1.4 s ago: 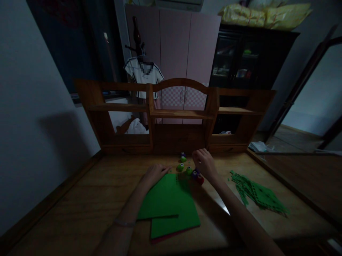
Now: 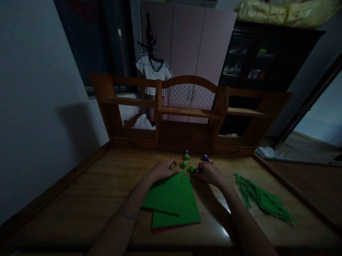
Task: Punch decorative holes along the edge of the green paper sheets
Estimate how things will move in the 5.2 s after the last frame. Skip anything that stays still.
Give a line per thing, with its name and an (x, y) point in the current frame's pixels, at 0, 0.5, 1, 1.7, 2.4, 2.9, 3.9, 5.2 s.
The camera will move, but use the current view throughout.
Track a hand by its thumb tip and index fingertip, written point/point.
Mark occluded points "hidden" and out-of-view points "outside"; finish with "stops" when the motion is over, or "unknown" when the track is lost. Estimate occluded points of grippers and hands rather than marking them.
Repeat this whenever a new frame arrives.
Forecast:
green paper sheet: (164, 193) (164, 189) (166, 184) (167, 187) (167, 183) stops
purple craft punch: (198, 171) (197, 169) (195, 164) (196, 158) (187, 166) (192, 164) (188, 165) (190, 168)
left hand: (179, 172)/(176, 166) (177, 166)/(174, 168) (173, 163)/(172, 162) (178, 164)/(177, 165) (176, 159)/(173, 160) stops
right hand: (196, 174)/(201, 172) (192, 172)/(197, 170) (192, 165)/(196, 165) (197, 158)/(196, 156) (185, 168)/(186, 162) (189, 162)/(190, 159) (190, 162)/(189, 162) (190, 161)/(186, 166)

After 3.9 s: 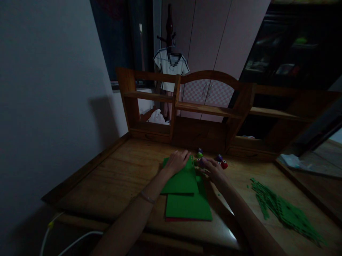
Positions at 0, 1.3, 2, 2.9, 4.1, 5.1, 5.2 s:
purple craft punch: (202, 163) (203, 166) hidden (199, 167) (198, 168) stops

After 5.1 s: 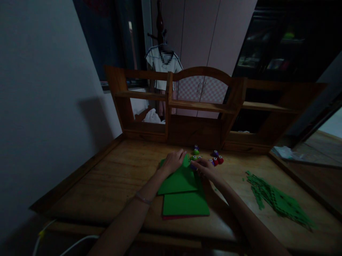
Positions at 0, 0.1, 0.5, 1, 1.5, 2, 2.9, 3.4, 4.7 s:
right hand: (193, 162)/(194, 166) (193, 162)/(194, 166) (194, 161)/(194, 166) (195, 160)/(195, 164) (195, 161)/(195, 164) (195, 161)/(195, 161) (193, 163)/(194, 165) (190, 171)/(192, 166) (191, 172)/(192, 167)

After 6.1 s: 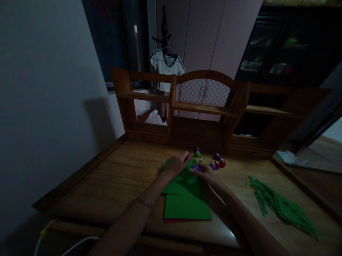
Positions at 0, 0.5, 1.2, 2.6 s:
right hand: (192, 171)/(192, 169) (192, 170)/(192, 168) (191, 171)/(191, 167) (204, 158)/(198, 165)

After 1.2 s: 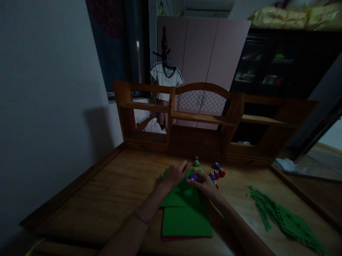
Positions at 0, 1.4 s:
right hand: (190, 181)/(190, 177) (203, 168)/(197, 175)

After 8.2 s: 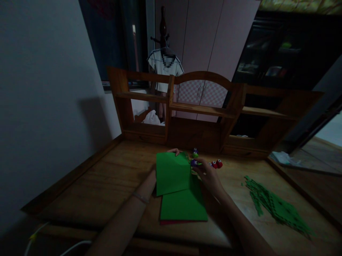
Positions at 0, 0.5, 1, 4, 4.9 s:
green paper sheet: hidden hidden (174, 174) hidden (189, 162)
purple craft punch: (194, 164) (193, 166) (192, 168) (200, 165) (206, 162)
right hand: (197, 168)/(195, 160) (195, 170)/(193, 162) (194, 173)/(194, 165) (196, 168)/(195, 165) (202, 162)/(201, 160)

